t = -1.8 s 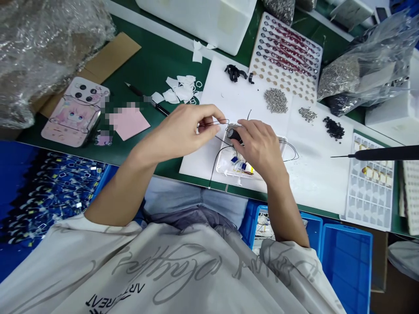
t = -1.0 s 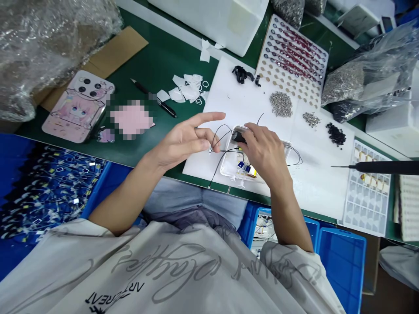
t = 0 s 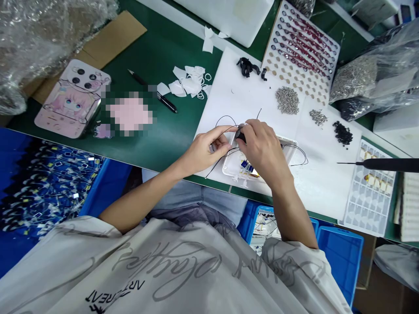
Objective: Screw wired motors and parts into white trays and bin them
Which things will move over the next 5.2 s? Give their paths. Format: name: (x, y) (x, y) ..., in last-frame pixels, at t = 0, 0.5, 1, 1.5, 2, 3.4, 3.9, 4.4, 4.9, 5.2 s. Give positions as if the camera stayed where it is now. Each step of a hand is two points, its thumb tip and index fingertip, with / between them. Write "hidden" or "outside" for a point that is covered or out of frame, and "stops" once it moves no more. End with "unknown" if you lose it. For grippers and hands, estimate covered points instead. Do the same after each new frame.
white tray with wired motors: (254, 159) (254, 158) (252, 160) (257, 163) (256, 167) (261, 164) (265, 165) (256, 162) stops
left hand: (229, 147)/(239, 132) (233, 145)/(240, 130) (231, 142)/(237, 133) (223, 154)/(228, 125) (231, 148)/(230, 124) (222, 133)/(218, 135) (255, 147)/(254, 149) (248, 143)/(246, 142) (243, 141)/(245, 139) (244, 145)/(251, 137)
right hand: (242, 138)/(242, 134) (240, 139)/(242, 133) (240, 140)/(243, 133) (250, 154)/(245, 140) (237, 141)/(228, 131) (230, 160)/(231, 157) (276, 166)/(279, 160) (259, 158)/(257, 160) (263, 155)/(258, 158) (265, 157)/(263, 154)

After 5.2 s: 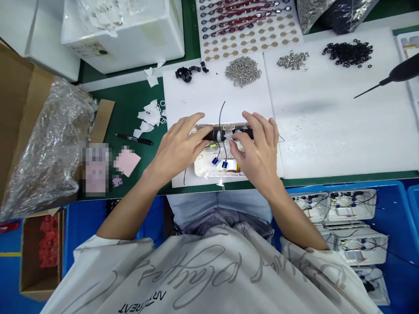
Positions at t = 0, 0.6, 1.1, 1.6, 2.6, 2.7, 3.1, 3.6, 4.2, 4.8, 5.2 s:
white tray with wired motors: (227, 151) (227, 152) (225, 152) (232, 151) (235, 151) (236, 152) (234, 153) (234, 151) (237, 150) (234, 152) (227, 152)
left hand: (207, 142)/(212, 131) (188, 115)/(201, 131) (198, 127)/(203, 134) (215, 138)/(219, 133) (216, 136)/(218, 135) (216, 137)/(219, 133) (218, 137)/(218, 137) (214, 139)/(218, 138) (206, 147)/(209, 149) (204, 148)/(211, 147) (196, 136)/(192, 124)
right hand: (232, 142)/(233, 140) (209, 138)/(210, 131) (209, 139)/(209, 132) (263, 141)/(258, 125) (258, 139)/(251, 132) (258, 139)/(251, 131) (256, 141)/(248, 132) (241, 159)/(249, 148) (248, 148)/(247, 142) (259, 154)/(244, 144) (336, 78)/(329, 69)

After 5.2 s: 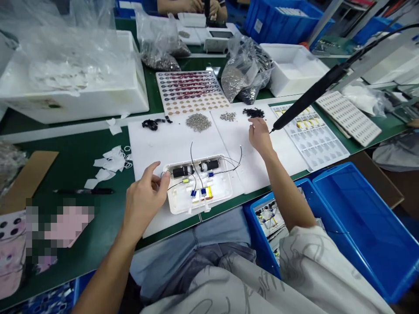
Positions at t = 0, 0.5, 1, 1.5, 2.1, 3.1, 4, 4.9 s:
left hand: (168, 175)/(162, 164) (173, 179)/(170, 185) (171, 185)/(167, 194) (169, 189)/(172, 173) (205, 201)/(216, 199) (216, 187)/(225, 186) (204, 190)/(212, 188) (220, 188)/(219, 190)
right hand: (253, 126)/(248, 121) (267, 118)/(265, 120) (264, 119)/(261, 119) (257, 120)/(252, 120) (250, 153)/(244, 150) (230, 189)/(223, 187) (228, 192)/(218, 188) (229, 199)/(241, 201)

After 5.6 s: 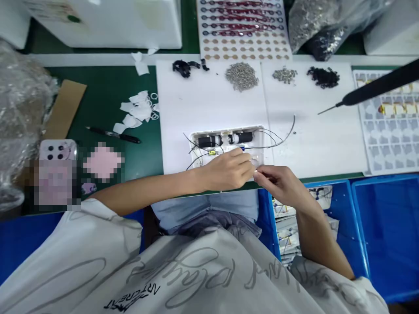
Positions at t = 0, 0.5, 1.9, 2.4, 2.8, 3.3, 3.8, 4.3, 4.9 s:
left hand: (252, 170)/(242, 172) (254, 162)/(239, 162) (245, 157)/(239, 160) (225, 181)/(233, 182) (195, 177)/(202, 176) (207, 167)/(222, 170) (229, 170)/(226, 168) (225, 172)/(221, 172) (214, 170)/(223, 174)
right hand: (252, 174)/(268, 186) (256, 165)/(261, 162) (250, 155)/(251, 148) (275, 153)/(268, 153) (293, 135)/(289, 130) (291, 149)/(289, 147) (236, 180)/(236, 180) (233, 180)/(232, 179) (230, 176)/(227, 176)

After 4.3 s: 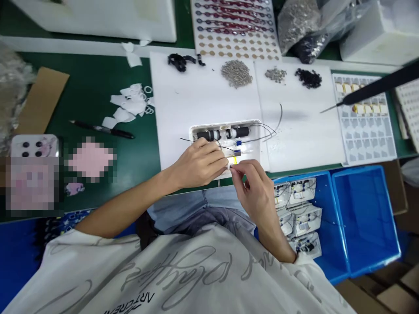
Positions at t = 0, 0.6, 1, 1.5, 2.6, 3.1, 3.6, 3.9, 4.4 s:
left hand: (225, 164)/(221, 165) (213, 164)/(223, 166) (215, 166)/(220, 168) (219, 167)/(222, 171) (217, 161)/(211, 169) (210, 165)/(215, 161) (197, 161)/(193, 151) (179, 155)/(191, 146) (200, 165)/(193, 149)
right hand: (234, 171)/(232, 170) (231, 167)/(227, 168) (223, 171)/(229, 174) (225, 172)/(230, 176) (221, 174)/(239, 174) (218, 169)/(226, 176) (219, 174)/(219, 175) (227, 170)/(214, 167) (210, 158)/(209, 156)

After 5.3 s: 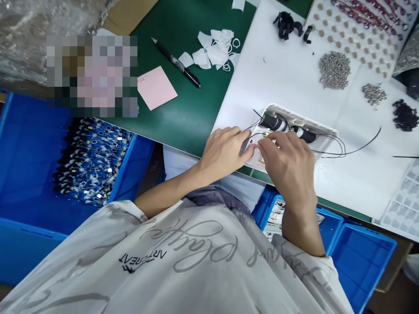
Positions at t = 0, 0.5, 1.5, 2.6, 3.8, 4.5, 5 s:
left hand: (251, 144)/(249, 139) (252, 145)/(251, 138) (258, 140)/(249, 135) (253, 143)/(239, 144) (254, 144)/(242, 143) (252, 142)/(236, 143) (255, 142)/(244, 142)
right hand: (266, 147)/(264, 145) (257, 148)/(257, 142) (271, 155)/(275, 145) (274, 151)/(272, 151) (271, 162)/(268, 149) (266, 160)/(267, 149) (293, 161)/(295, 150)

